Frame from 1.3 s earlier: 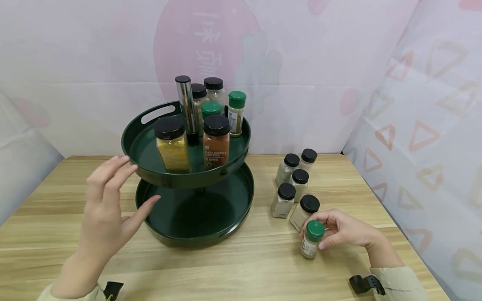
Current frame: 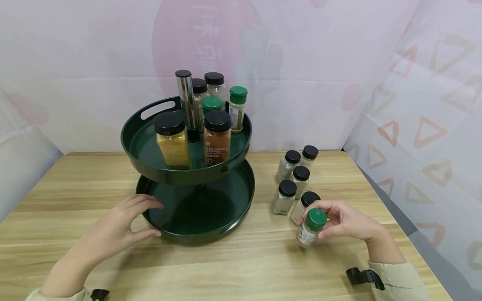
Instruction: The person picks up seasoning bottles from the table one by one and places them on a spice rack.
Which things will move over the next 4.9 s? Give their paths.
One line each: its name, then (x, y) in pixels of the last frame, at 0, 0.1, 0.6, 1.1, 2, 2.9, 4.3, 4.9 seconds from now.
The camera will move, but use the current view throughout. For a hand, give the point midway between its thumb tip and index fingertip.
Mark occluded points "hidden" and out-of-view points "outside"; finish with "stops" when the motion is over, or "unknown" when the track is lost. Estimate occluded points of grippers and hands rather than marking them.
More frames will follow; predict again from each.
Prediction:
small green-capped spice bottle: (311, 227) (310, 227) (300, 219) (281, 204) (246, 186) (218, 188) (215, 190) (215, 190)
left hand: (158, 220) (157, 220) (154, 224) (148, 225) stops
right hand: (303, 226) (302, 226) (292, 219) (274, 204) (239, 184) (210, 181) (226, 179) (270, 176)

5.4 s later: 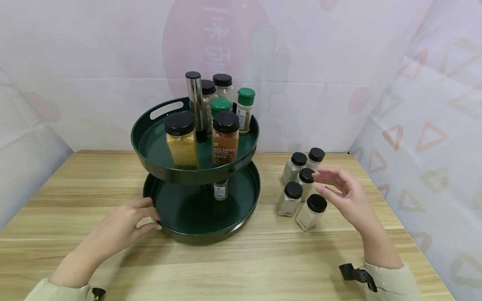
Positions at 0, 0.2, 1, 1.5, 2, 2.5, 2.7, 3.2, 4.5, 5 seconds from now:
black-capped jar of beige powder: (311, 212) (311, 212) (310, 212) (310, 212) (309, 211) (312, 207) (311, 206) (311, 203) (254, 182) (246, 187)
right hand: (311, 179) (312, 186) (299, 202) (299, 211) (301, 208) (303, 202) (302, 203) (300, 200) (245, 181) (238, 188)

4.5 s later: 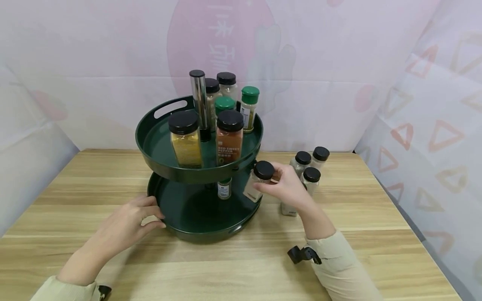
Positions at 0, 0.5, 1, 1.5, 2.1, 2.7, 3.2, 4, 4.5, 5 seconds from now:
black-capped jar of beige powder: (258, 181) (249, 186) stops
black-capped jar of grayish powder: (289, 207) (289, 207) (289, 207) (289, 207) (289, 207) (289, 207) (295, 198) stops
right hand: (249, 180) (241, 187) (237, 188) (236, 186) (263, 170) (296, 175) (288, 189) (290, 193) stops

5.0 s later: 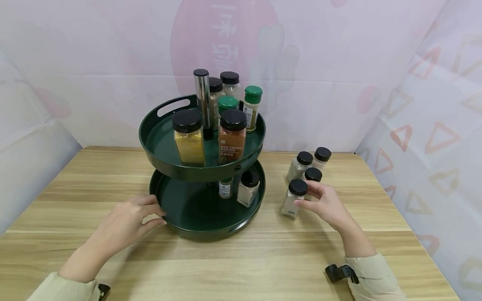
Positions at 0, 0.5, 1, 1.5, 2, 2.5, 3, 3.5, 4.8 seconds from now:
black-capped jar of grayish powder: (294, 199) (291, 196) (283, 196) (262, 194) (242, 197) (238, 199) (240, 201) (242, 199) (246, 198)
right hand: (288, 193) (286, 191) (276, 192) (257, 190) (236, 190) (232, 193) (234, 194) (237, 192) (240, 193)

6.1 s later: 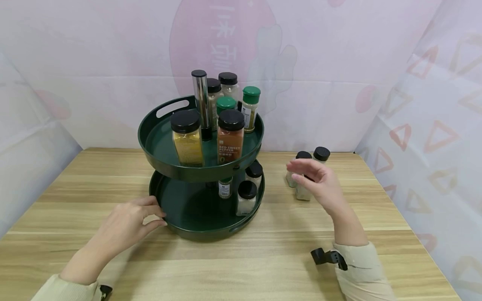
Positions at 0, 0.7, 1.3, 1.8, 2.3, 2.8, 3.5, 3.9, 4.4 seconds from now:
right hand: (285, 170) (314, 163) (308, 172) (304, 180) (300, 184) (300, 185) (299, 185) (298, 184) (289, 184)

